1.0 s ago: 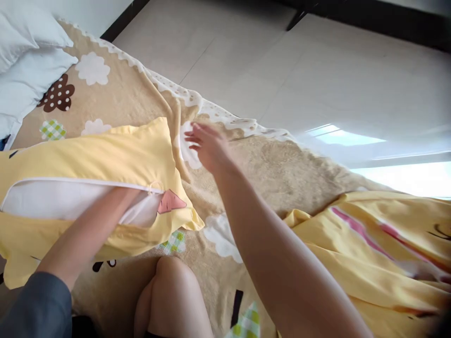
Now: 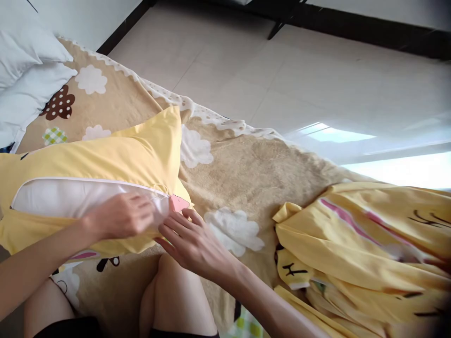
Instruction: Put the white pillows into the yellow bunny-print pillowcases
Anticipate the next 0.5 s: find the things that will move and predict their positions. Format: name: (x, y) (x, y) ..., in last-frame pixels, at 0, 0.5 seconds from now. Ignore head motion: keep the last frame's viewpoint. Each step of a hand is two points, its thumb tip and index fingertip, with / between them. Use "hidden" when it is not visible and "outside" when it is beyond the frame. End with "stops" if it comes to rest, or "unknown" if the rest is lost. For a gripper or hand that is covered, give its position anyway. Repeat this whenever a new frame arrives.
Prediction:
left hand: (146, 216)/(145, 217) (153, 219)/(165, 214)
right hand: (159, 233)/(163, 235) (189, 241)/(192, 258)

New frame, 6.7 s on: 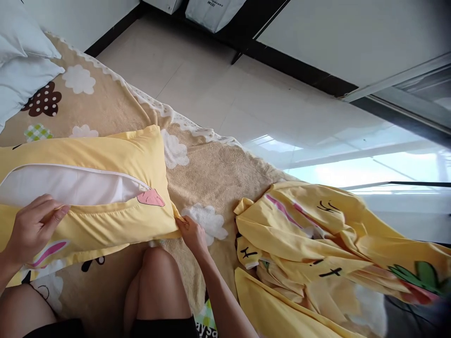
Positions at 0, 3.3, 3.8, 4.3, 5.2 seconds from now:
yellow bunny-print pillowcase: (85, 192) hidden (80, 214) (77, 217) (67, 228)
white pillow: (74, 186) hidden (73, 181) (74, 196) (76, 243)

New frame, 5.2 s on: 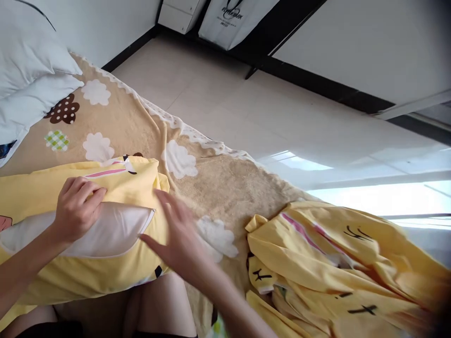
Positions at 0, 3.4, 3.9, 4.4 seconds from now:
yellow bunny-print pillowcase: (81, 221) (98, 205) (91, 193) (104, 204)
white pillow: (88, 235) (87, 222) (86, 215) (91, 230)
left hand: (100, 192)/(107, 196) (145, 221)/(151, 207) (131, 262)/(132, 270) (158, 250)/(173, 236)
right hand: (157, 223)/(162, 190) (164, 158)/(163, 169) (147, 231)/(147, 223) (196, 259)/(204, 278)

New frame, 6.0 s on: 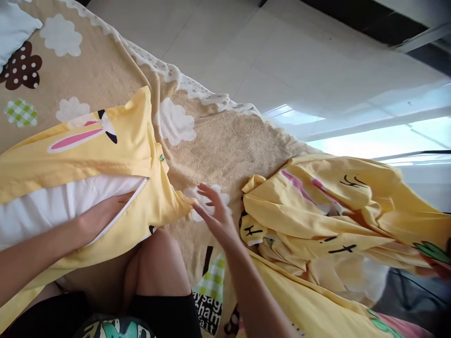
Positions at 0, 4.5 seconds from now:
yellow bunny-print pillowcase: (85, 178) (94, 181)
white pillow: (70, 205) (94, 173)
left hand: (144, 212)/(146, 213) (63, 174)/(60, 150)
right hand: (187, 202)/(187, 190) (135, 167)/(139, 144)

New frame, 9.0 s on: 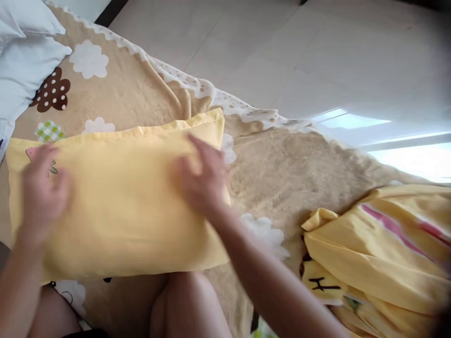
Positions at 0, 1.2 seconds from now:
yellow bunny-print pillowcase: (120, 202) (132, 190)
left hand: (85, 162)/(85, 145) (54, 184)/(39, 180)
right hand: (181, 165)/(176, 144) (167, 153)/(175, 139)

